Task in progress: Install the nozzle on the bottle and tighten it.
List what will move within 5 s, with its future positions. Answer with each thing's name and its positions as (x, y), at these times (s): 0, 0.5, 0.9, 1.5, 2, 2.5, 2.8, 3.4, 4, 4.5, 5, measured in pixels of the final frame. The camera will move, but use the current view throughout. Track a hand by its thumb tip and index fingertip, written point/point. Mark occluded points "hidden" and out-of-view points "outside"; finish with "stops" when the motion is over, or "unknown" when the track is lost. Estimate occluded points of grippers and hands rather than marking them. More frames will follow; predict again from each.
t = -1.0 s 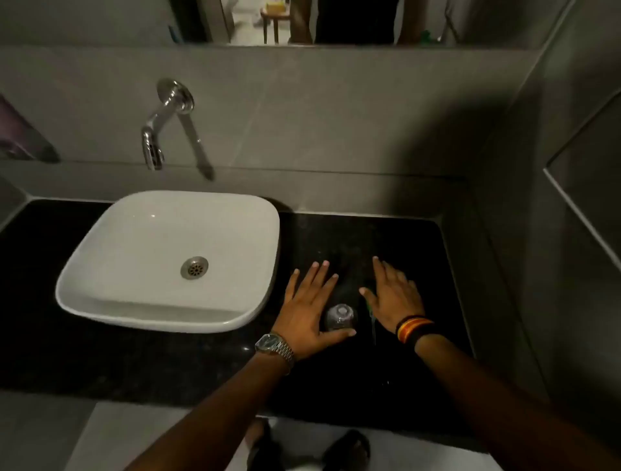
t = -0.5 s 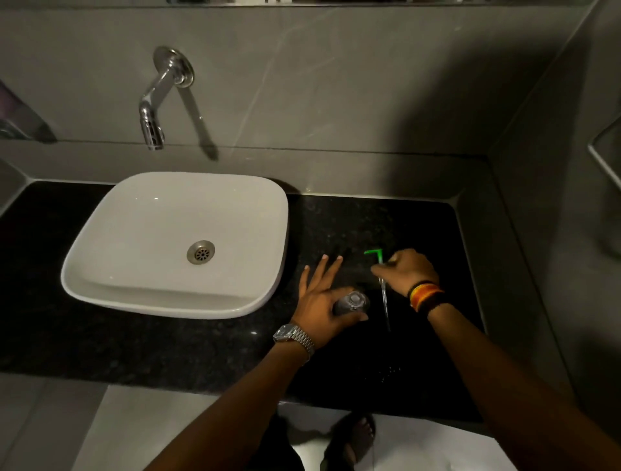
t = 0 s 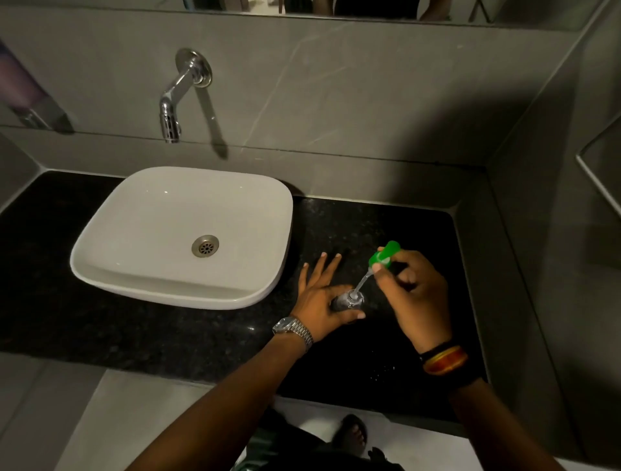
green pump nozzle with clear tube: (381, 258) (352, 278) (356, 293) (354, 291) (354, 291) (353, 291) (357, 287) (360, 292) stops
right hand: (377, 267)/(383, 262) (349, 292)/(356, 277) (354, 305)/(356, 289) (346, 301)/(360, 295) (349, 301)/(358, 287) (342, 307)/(359, 290) (346, 301)/(364, 294) (351, 306)/(353, 285) (343, 305)/(358, 287) (353, 304)/(357, 288) (357, 299)/(350, 273)

